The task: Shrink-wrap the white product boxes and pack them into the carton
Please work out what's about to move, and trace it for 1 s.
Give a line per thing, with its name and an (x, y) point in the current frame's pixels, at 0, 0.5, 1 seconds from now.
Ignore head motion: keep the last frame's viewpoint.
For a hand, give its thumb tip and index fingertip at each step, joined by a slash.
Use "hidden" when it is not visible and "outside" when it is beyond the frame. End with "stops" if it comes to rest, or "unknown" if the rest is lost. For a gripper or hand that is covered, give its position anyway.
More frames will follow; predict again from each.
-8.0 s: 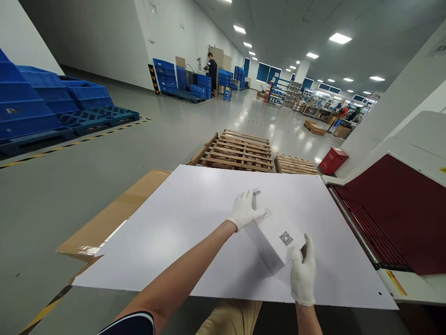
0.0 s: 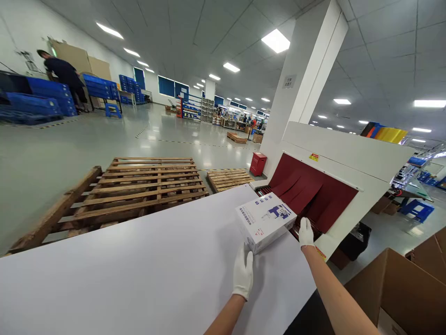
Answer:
white product box: (266, 221) (238, 283) (236, 312)

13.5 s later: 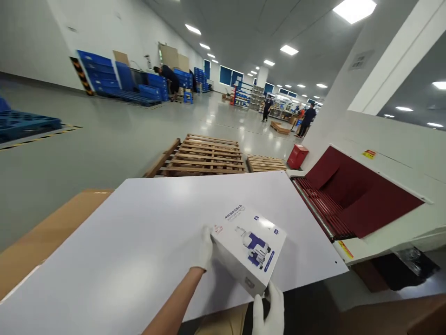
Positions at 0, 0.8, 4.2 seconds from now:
white product box: (247, 248) (255, 239) outside
right hand: (262, 291)/(268, 278) (281, 242)/(278, 239) unknown

